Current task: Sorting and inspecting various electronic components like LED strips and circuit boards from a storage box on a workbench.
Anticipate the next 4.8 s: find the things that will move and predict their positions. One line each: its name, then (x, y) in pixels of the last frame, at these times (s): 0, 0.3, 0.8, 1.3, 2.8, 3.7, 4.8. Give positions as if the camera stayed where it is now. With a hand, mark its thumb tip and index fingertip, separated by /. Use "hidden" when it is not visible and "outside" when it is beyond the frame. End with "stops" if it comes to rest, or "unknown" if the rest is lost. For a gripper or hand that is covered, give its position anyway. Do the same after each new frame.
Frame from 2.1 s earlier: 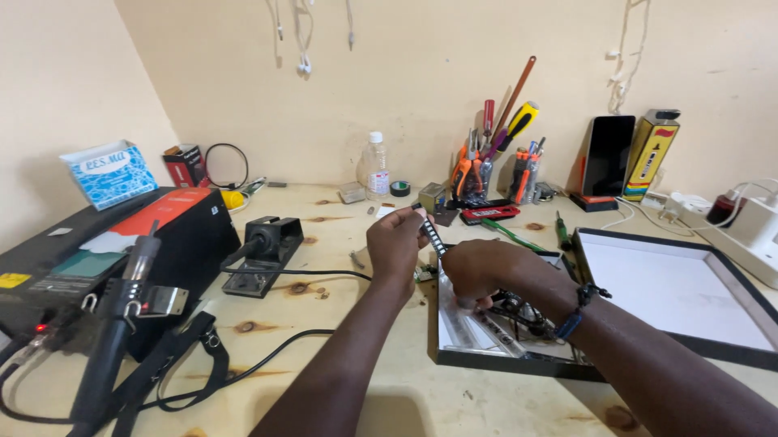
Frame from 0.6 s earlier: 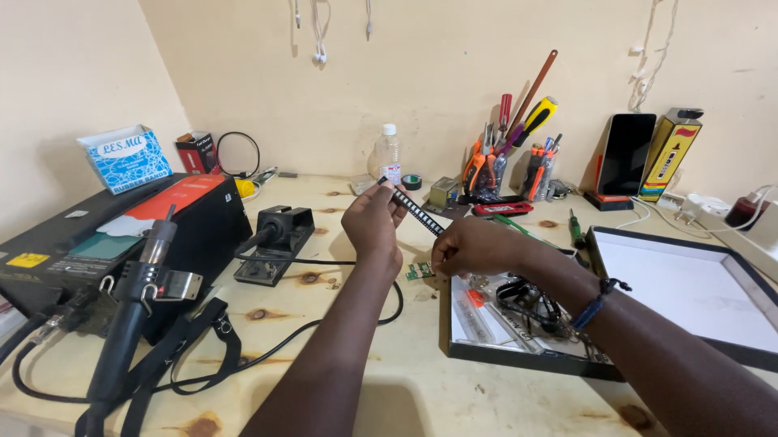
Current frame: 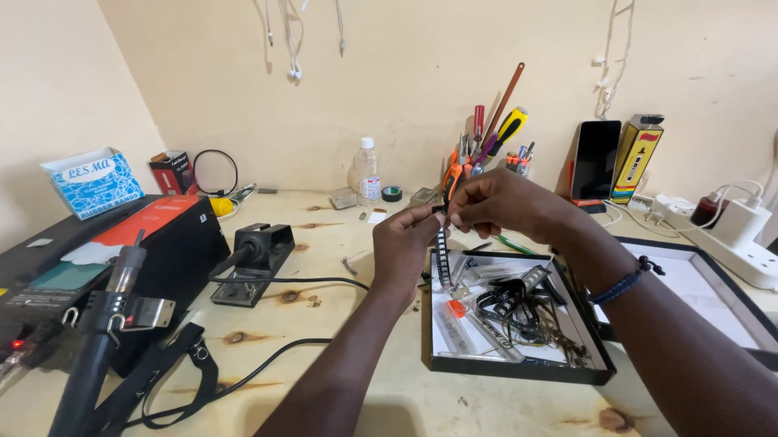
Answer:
black component tape strip: (442, 252) (440, 252) (443, 249) (436, 250) (447, 261) (474, 266) (497, 221)
clear plastic parts bag: (462, 267) (462, 267) (462, 267) (462, 267) (462, 267) (462, 267) (457, 240)
left hand: (441, 217)/(440, 206) (442, 228)/(442, 208) (436, 227)/(437, 211) (425, 212)/(426, 197) (430, 218)/(429, 209) (412, 236)/(422, 232) (441, 246)/(438, 231)
right hand: (458, 221)/(449, 218) (460, 221)/(452, 213) (468, 237)/(457, 231) (482, 253)/(474, 254) (481, 230)/(474, 233) (460, 234)/(452, 240) (496, 232)/(494, 223)

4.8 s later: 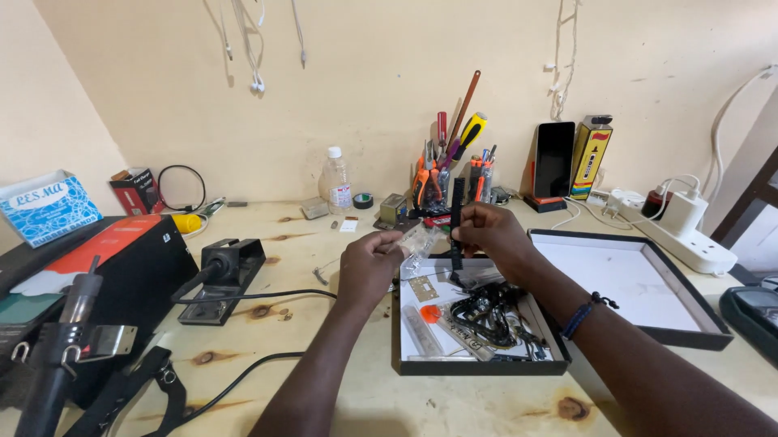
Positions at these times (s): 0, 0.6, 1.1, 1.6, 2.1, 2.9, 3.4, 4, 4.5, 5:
black component tape strip: (457, 222) (465, 232) (470, 223) (469, 222) (482, 236) (495, 217) (490, 222) (497, 219) (492, 235) (497, 242)
clear plastic parts bag: (418, 243) (430, 244) (432, 247) (435, 247) (406, 231) (487, 250) (483, 252) (481, 247) (475, 275) (475, 275)
bundle of black cables: (484, 307) (484, 307) (484, 307) (484, 307) (484, 307) (484, 307) (484, 307) (484, 307) (480, 304) (473, 284)
left hand: (403, 250)/(401, 235) (414, 247)/(413, 229) (420, 251)/(418, 229) (419, 253)/(417, 233) (393, 235)/(390, 216) (429, 271)/(426, 253) (442, 283)/(453, 273) (429, 265)/(431, 267) (456, 281)/(457, 277) (439, 276)/(445, 272)
right hand: (456, 233)/(454, 224) (465, 242)/(463, 231) (467, 240)/(465, 229) (470, 239)/(467, 226) (482, 254)/(473, 255) (475, 235)/(474, 227) (471, 237)/(472, 231) (475, 237)/(477, 231) (480, 257)/(475, 246) (484, 267)/(480, 257)

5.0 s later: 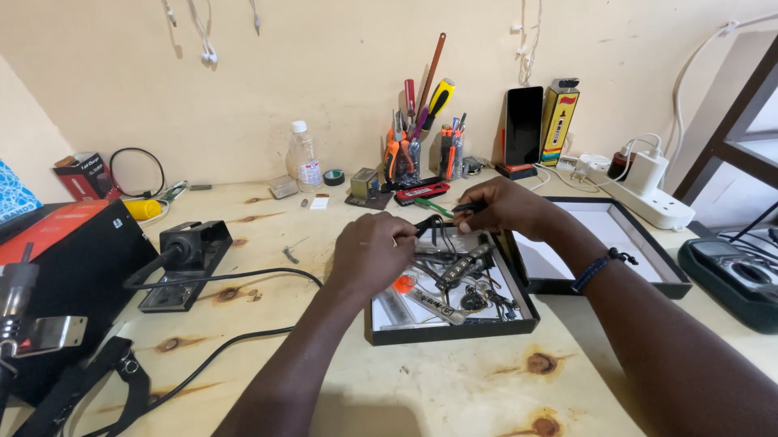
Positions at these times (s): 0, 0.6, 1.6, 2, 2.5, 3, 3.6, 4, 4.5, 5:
black component tape strip: (469, 208) (449, 218) (445, 243) (432, 243) (466, 198) (464, 193) (469, 203) (461, 224) (466, 208) (478, 194)
bundle of black cables: (447, 252) (417, 227) (398, 200) (397, 201) (398, 201) (402, 203) (410, 214) (419, 227) (417, 226) (413, 216)
left hand: (413, 245)/(419, 241) (382, 218)/(385, 209) (369, 209)/(369, 201) (370, 209)/(371, 201) (371, 210)/(372, 201) (372, 212)/(375, 202) (384, 218)/(386, 208) (396, 229)/(399, 223) (396, 228)/(397, 220) (384, 220)/(387, 211)
right hand: (458, 234)/(453, 224) (464, 228)/(455, 222) (451, 258)/(441, 254) (433, 261)/(425, 249) (447, 219)/(453, 215) (444, 212)/(449, 206) (474, 226)/(469, 223) (461, 260)/(470, 245) (471, 234)/(460, 229) (470, 225)/(463, 217)

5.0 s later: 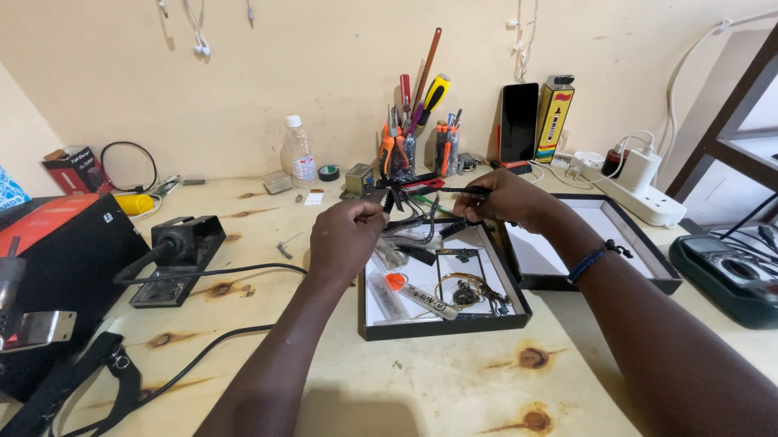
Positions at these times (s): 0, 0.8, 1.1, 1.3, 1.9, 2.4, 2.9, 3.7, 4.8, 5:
black component tape strip: (474, 191) (490, 175) (480, 183) (478, 183) (467, 191) (467, 193) stops
bundle of black cables: (410, 211) (416, 228) (441, 246) stops
clear tube with orange cap: (422, 296) (422, 296) (422, 296) (441, 308) (427, 283) (436, 284) (425, 275) hidden hidden hidden
left hand: (380, 216)/(383, 207) (392, 226)/(399, 214) (407, 237)/(413, 223) (447, 298)/(456, 277) (389, 303)/(418, 284) (449, 313)/(465, 288) (423, 287)/(439, 275) (453, 284)/(468, 285) (500, 316)/(501, 301) (483, 280)/(487, 279)
right hand: (466, 221)/(459, 213) (469, 205)/(464, 193) (460, 212)/(456, 201) (460, 206)/(456, 197) (454, 212)/(451, 205) stops

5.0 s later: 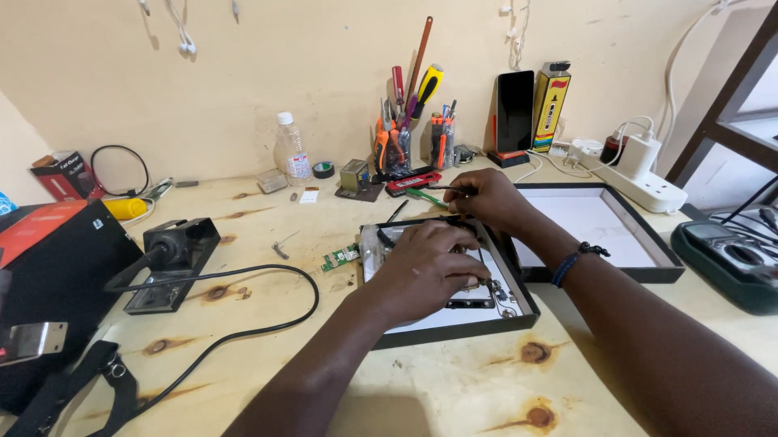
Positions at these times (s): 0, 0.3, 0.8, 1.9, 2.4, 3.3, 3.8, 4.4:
black component tape strip: (457, 189) (454, 191) (394, 262) (385, 276) (410, 215) (424, 196) (431, 191) (432, 189)
small blue circuit board: (370, 303) (370, 303) (370, 303) (358, 302) (371, 245) (389, 231) (383, 231) (382, 235)
left hand: (479, 275)/(483, 274) (412, 207)/(415, 199) (353, 197)/(359, 192) (361, 206)/(366, 200) (372, 203)/(381, 203) (399, 207)/(404, 211) (400, 208)/(408, 226) (400, 214)/(403, 215)
right hand: (446, 209)/(443, 201) (448, 207)/(444, 200) (394, 285)/(382, 268) (385, 288)/(371, 277) (400, 239)/(389, 231) (409, 232)/(407, 226) (414, 225)/(411, 221) (406, 212)/(407, 217)

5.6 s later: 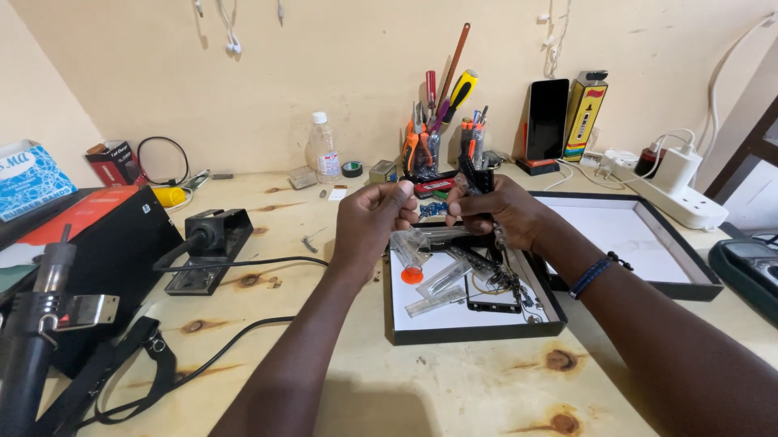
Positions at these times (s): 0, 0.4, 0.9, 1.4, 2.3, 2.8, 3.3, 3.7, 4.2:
small blue circuit board: (433, 209) (434, 209) (433, 211) (434, 211) (438, 218) (439, 222) stops
left hand: (407, 185)/(411, 191) (421, 204)/(423, 191) (417, 206)/(419, 192) (434, 228)/(430, 193) (425, 227)/(432, 197) stops
right hand: (447, 210)/(450, 204) (449, 210)/(448, 201) (448, 216)/(446, 205) (443, 215)/(444, 205) (449, 209)/(455, 206) (453, 215)/(456, 209) (457, 218)/(455, 211) stops

